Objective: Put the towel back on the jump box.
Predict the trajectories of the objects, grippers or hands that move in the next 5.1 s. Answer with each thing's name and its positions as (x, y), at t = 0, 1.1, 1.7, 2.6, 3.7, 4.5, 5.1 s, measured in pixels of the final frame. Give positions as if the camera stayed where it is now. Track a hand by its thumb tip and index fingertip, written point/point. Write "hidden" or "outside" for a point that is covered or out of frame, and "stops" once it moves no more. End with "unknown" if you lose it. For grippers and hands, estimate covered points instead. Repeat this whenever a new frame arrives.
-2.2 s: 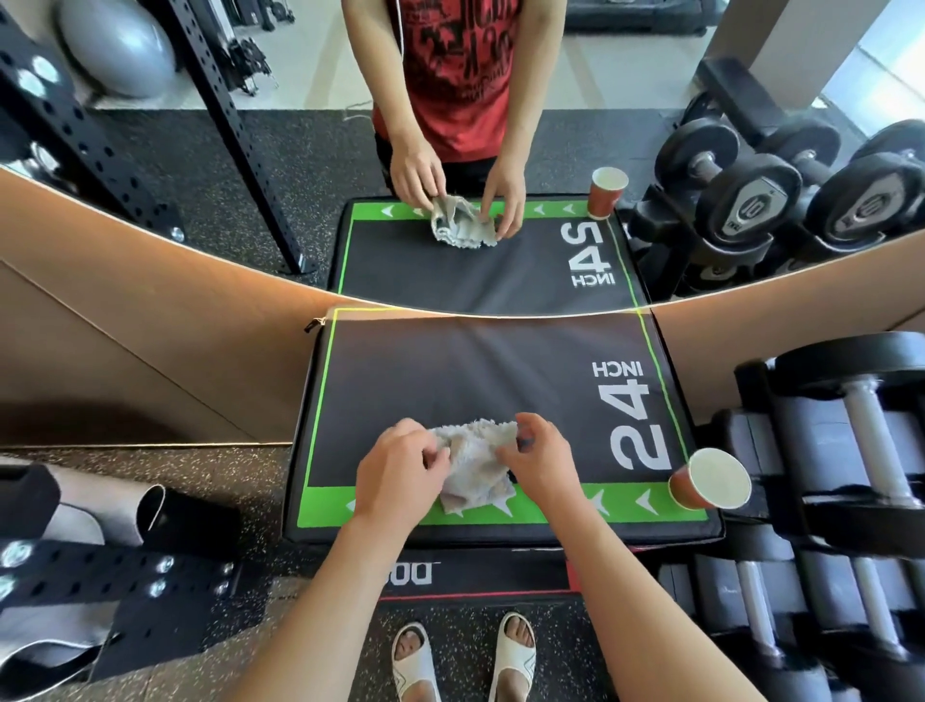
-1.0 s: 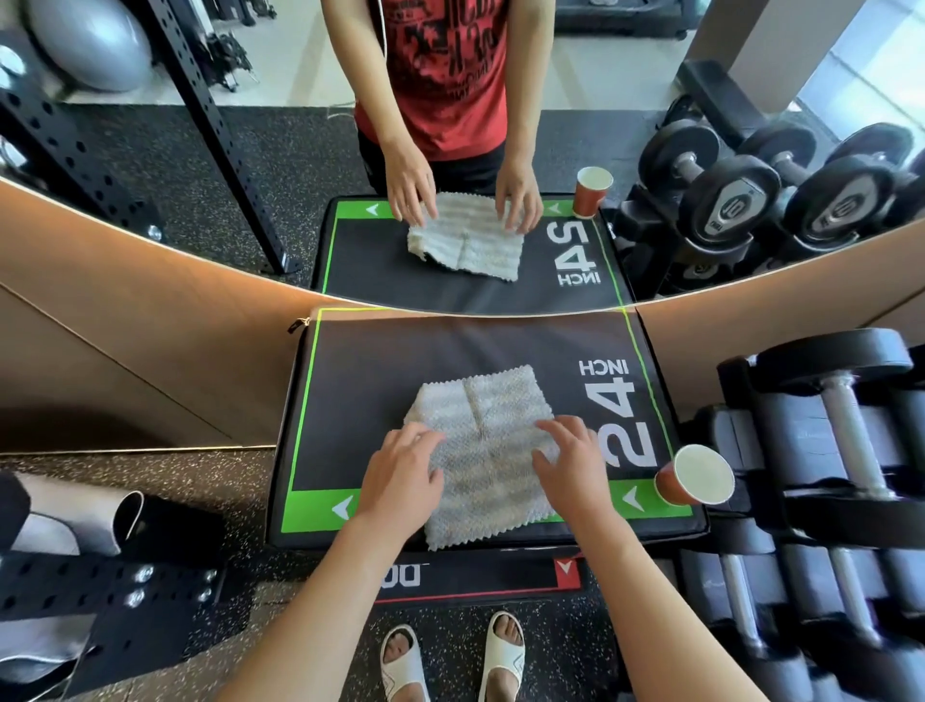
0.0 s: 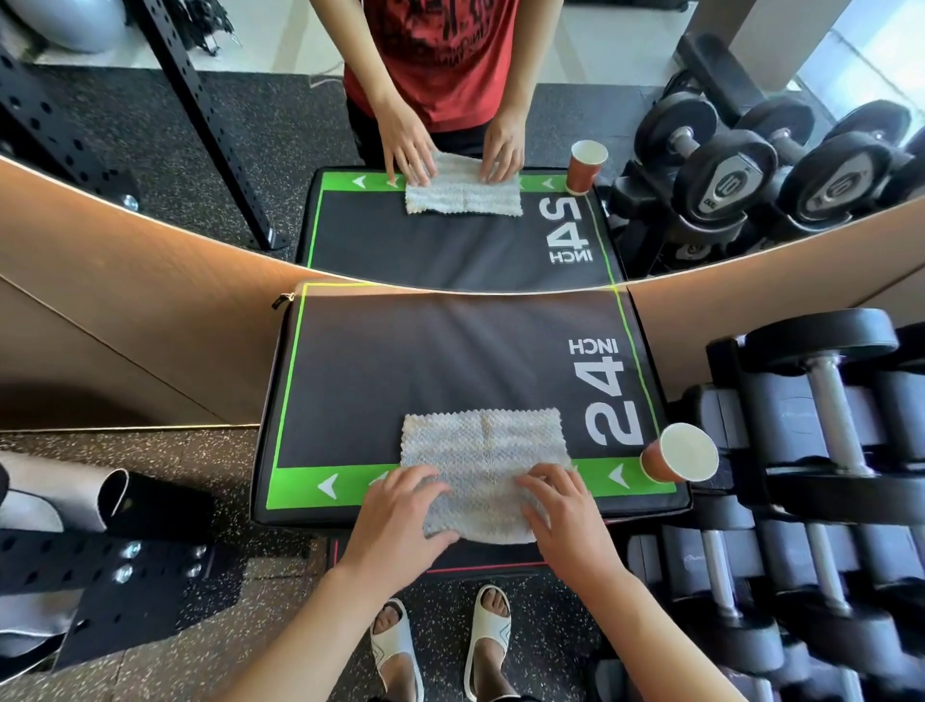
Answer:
light gray towel: (483, 472) (489, 489) (478, 452) (481, 452) (481, 442) (508, 441) (508, 445)
left hand: (462, 531)/(451, 482) (427, 485)/(435, 477) (429, 502)/(436, 499) (444, 472)/(443, 449) (451, 460)/(450, 436) (490, 436)/(498, 417) (495, 451)/(491, 441)
right hand: (527, 508)/(519, 481) (551, 489)/(543, 484) (547, 509)/(522, 497) (553, 439)/(556, 448) (513, 454)/(513, 435) (537, 447)/(525, 423) (528, 443)/(526, 439)

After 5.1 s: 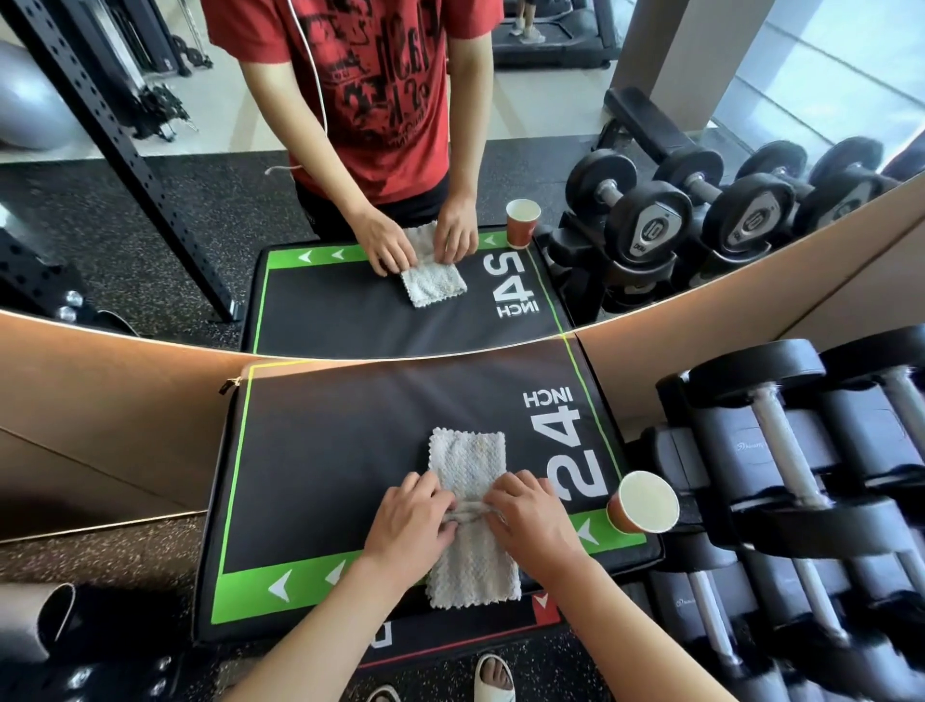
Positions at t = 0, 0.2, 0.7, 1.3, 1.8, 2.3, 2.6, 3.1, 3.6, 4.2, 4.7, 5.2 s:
light gray towel: (470, 514) (470, 516) (468, 520) (465, 484) (455, 498) (465, 502) (464, 509) (474, 504) (484, 505) (413, 483) (304, 442) (281, 413)
left hand: (456, 523)/(451, 512) (453, 527)/(453, 509) (458, 537)/(456, 496) (440, 486)/(446, 473) (430, 563)/(433, 552) (446, 525)/(456, 487) (451, 505)/(469, 478) (453, 529)/(453, 517) (458, 532)/(460, 508) (404, 519)/(407, 490) (291, 478)/(294, 449) (266, 447)/(272, 420)
right hand: (488, 510)/(488, 505) (490, 516)/(482, 497) (487, 521)/(478, 501) (500, 484)/(485, 462) (505, 563)/(477, 546) (504, 514)/(484, 480) (482, 526)/(483, 521) (512, 495)/(492, 483) (521, 520)/(511, 499) (448, 502)/(438, 483) (337, 462)/(331, 442) (308, 435)/(309, 413)

